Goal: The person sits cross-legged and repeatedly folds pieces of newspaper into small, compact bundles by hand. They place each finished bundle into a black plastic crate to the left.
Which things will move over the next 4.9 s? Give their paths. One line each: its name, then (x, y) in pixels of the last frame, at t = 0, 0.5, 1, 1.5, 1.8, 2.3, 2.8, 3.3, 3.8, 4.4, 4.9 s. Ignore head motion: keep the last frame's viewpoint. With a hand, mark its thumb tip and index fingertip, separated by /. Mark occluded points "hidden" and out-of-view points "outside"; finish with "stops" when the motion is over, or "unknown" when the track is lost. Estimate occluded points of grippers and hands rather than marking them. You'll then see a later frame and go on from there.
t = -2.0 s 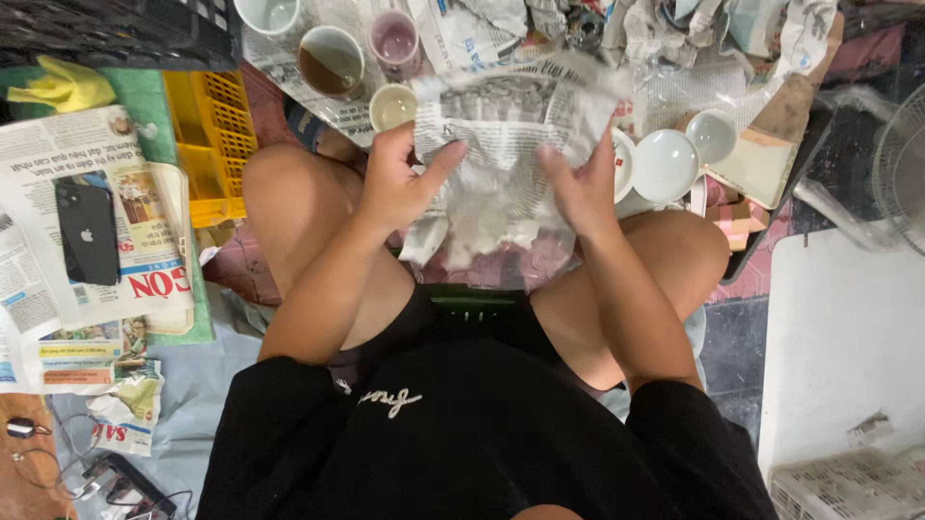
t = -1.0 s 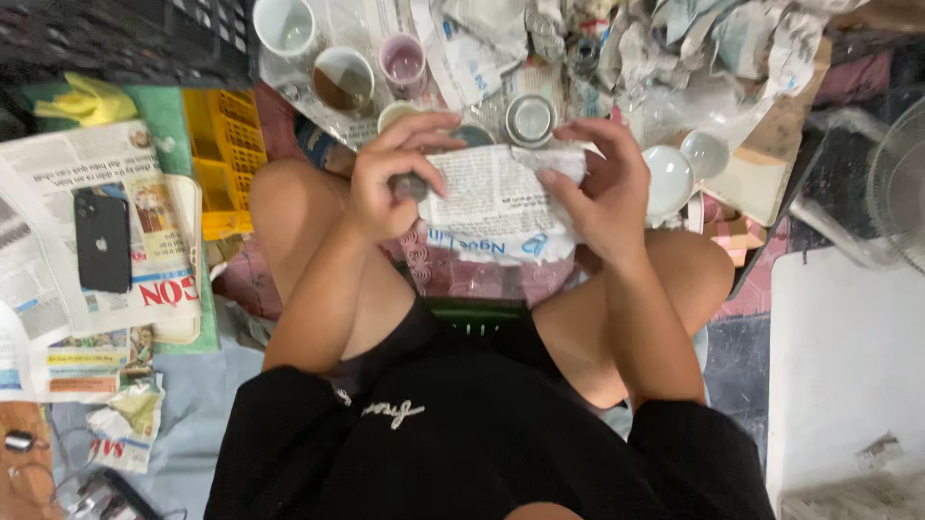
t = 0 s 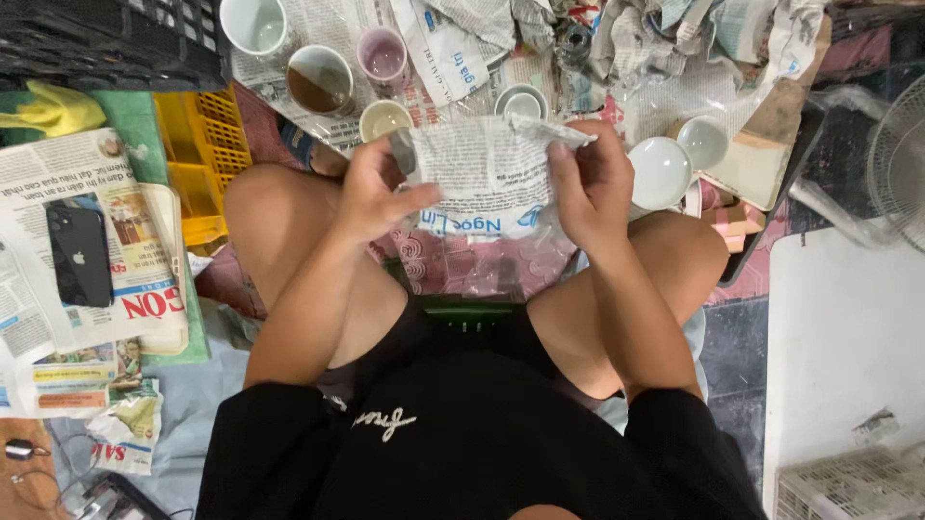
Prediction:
newspaper sheet with blue round logo: (484, 176) (489, 189) (473, 220) (479, 173) (473, 178) (473, 174) (485, 168) (474, 164) (478, 159) (465, 182) (486, 180)
left hand: (438, 185)/(439, 149) (453, 189)/(461, 168) (481, 211)/(473, 141) (480, 204)/(473, 194) (471, 199)/(468, 181) (460, 187)/(463, 169) (464, 184)/(453, 134) (458, 174)/(448, 165) (486, 203)/(486, 140) (474, 197)/(475, 167) (472, 172)/(478, 150)
right hand: (555, 147)/(561, 136) (535, 157)/(539, 144) (472, 207)/(462, 152) (490, 182)/(510, 124) (488, 206)/(495, 149) (477, 210)/(517, 131) (499, 178)/(513, 136) (494, 173)/(497, 153) (493, 170)/(493, 158) (484, 196)/(485, 154) (504, 167)/(499, 144)

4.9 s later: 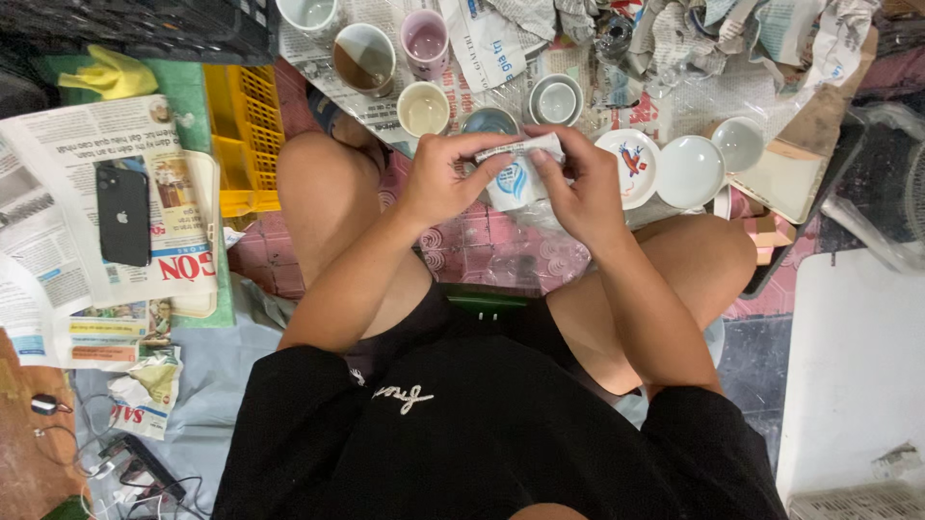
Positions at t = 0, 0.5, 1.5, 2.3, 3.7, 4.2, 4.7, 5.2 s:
newspaper sheet with blue round logo: (517, 169) (528, 162) (523, 151) (521, 177) (513, 152) (465, 181) outside outside
left hand: (506, 160)/(513, 138) (502, 171)/(506, 154) (490, 150)/(491, 146) (500, 171)/(509, 151) (498, 158)/(494, 148) (454, 189)/(462, 173) outside outside
right hand: (536, 158)/(533, 134) (549, 147)/(543, 140) (537, 154)/(535, 140) (544, 157)/(544, 153) (522, 159)/(530, 116) (507, 182)/(490, 169) (415, 267)/(375, 225) (396, 271)/(368, 237)

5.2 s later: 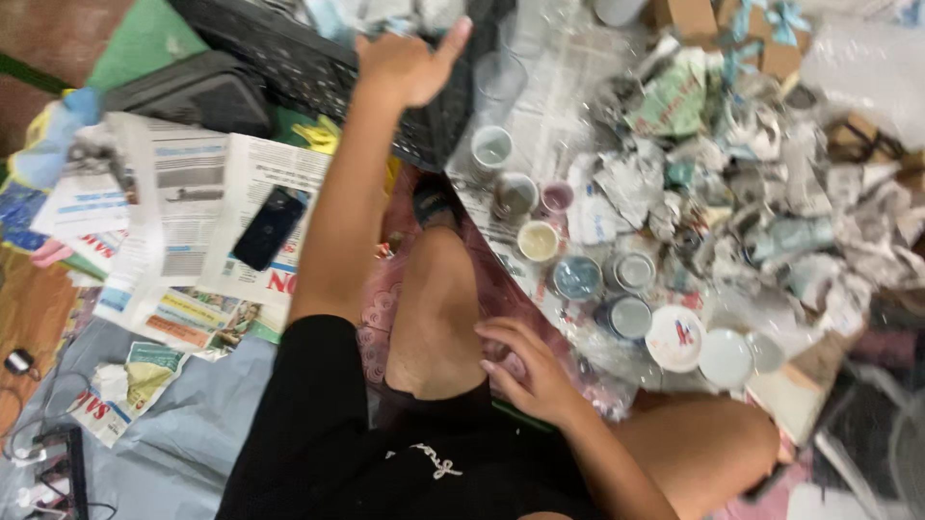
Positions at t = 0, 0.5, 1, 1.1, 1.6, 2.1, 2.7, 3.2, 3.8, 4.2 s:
newspaper sheet with blue headline: (617, 188) (617, 188) (617, 188) (617, 188) (612, 168) (614, 182) (623, 149) (691, 242) (645, 290) (633, 290)
glossy black ceramic dish: hidden hidden hidden hidden hidden (649, 154) (615, 144) (569, 155) (582, 126) (573, 120)
left hand: (462, 39)/(420, 73) (595, 176)/(594, 98) (584, 183)/(577, 137) (589, 191)/(584, 143) (596, 196)/(594, 151) (601, 202)/(602, 157) (584, 183)/(596, 167) (533, 146)/(546, 135) (551, 107)/(546, 103) (556, 105)/(553, 97)
right hand: (487, 368)/(480, 332) (524, 350)/(520, 321) (615, 238)/(616, 219) (614, 211)/(623, 186) (625, 179)/(631, 170) (657, 171)/(667, 176) (632, 214)/(638, 191) (789, 261)/(795, 253) (749, 304)/(752, 294) (720, 300)/(722, 284)

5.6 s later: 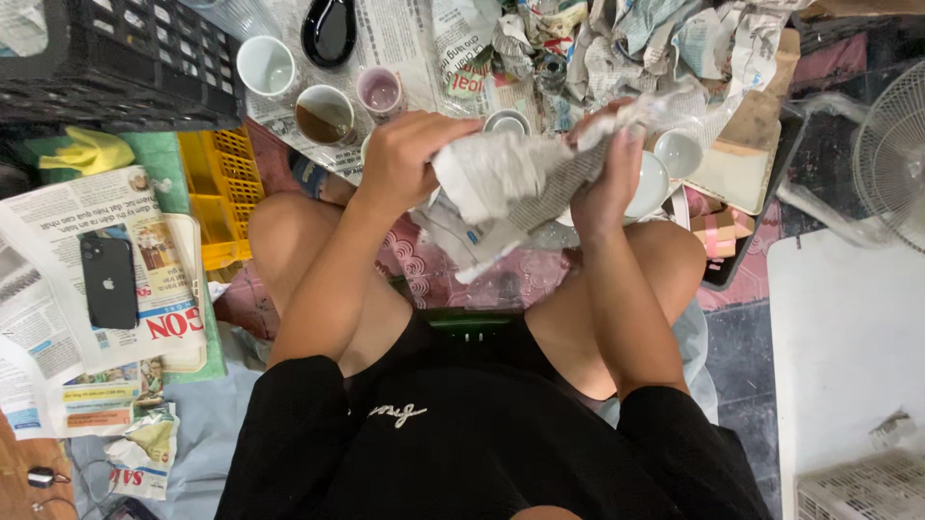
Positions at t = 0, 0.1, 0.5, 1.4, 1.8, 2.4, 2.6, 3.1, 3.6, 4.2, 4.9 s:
newspaper sheet with blue headline: (523, 185) (517, 182) (464, 194) (486, 193) (478, 187) (483, 196) (487, 200) (486, 215) (429, 185) (475, 195) (453, 244)
left hand: (460, 150)/(474, 124) (446, 148)/(453, 124) (413, 129)/(416, 110) (369, 163)/(411, 141) (375, 167)/(393, 177) (410, 161)/(387, 82) (416, 164)/(401, 101) (452, 202)/(450, 183) (389, 142)/(384, 129) (422, 166)/(421, 164) (462, 192)/(454, 178)
right hand: (607, 138)/(620, 106) (569, 153)/(610, 109) (525, 159)/(527, 141) (562, 154)/(557, 130) (557, 176)/(554, 145) (588, 190)/(554, 174) (570, 176)/(552, 166) (507, 203)/(532, 133) (492, 174)/(518, 174) (544, 139)/(530, 133) (490, 182)/(480, 167)

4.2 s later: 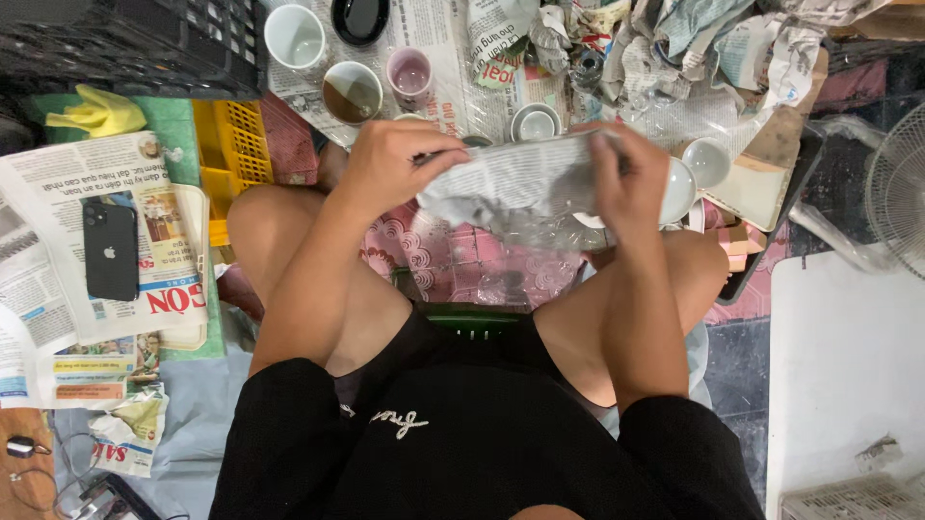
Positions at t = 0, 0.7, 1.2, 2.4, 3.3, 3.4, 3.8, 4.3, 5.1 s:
newspaper sheet with blue headline: (517, 188) (493, 236) (521, 231) (545, 175) (542, 152) (548, 139) (518, 135) (522, 177) (527, 191)
left hand: (468, 153)/(466, 152) (507, 184)/(500, 169) (503, 193)/(484, 184) (471, 142)/(460, 132) (495, 150)/(485, 144) (496, 137)/(484, 133) (493, 135)/(492, 119) (483, 140)/(487, 126) (446, 163)/(476, 177)
right hand: (596, 137)/(582, 130) (537, 176)/(528, 160) (595, 159)/(588, 147) (619, 133)/(615, 124) (592, 175)/(664, 111) (559, 185)/(648, 109) (555, 164)/(559, 132) (568, 151)/(570, 140) (598, 171)/(569, 175)

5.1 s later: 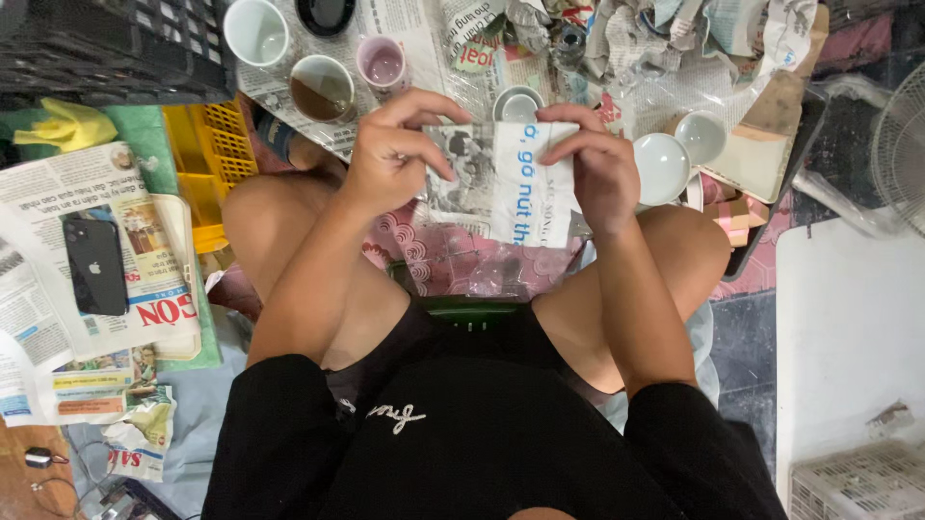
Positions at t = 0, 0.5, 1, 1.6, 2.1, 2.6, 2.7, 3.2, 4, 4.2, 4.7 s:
newspaper sheet with blue headline: (503, 181) (518, 171) (493, 173) (516, 146) (508, 156) (493, 147) (490, 146) (499, 178) (489, 131) (497, 131) (485, 151)
left hand: (418, 156)/(449, 170) (473, 180)/(486, 154) (458, 127)/(457, 116) (452, 136)/(449, 137) (427, 135)/(448, 121) (404, 131)/(434, 127) (430, 140)/(431, 127) (473, 180)/(481, 152) (473, 139)/(468, 110) (469, 143)/(482, 118) (454, 158)/(477, 132)
right hand: (575, 155)/(547, 161) (534, 171)/(571, 123) (537, 153)/(543, 145) (556, 148)/(560, 134) (558, 152)/(556, 127) (571, 161)/(551, 160) (568, 167)/(553, 159) (526, 153)/(562, 126) (502, 130)/(505, 117) (510, 131)/(511, 109) (499, 138)/(495, 116)

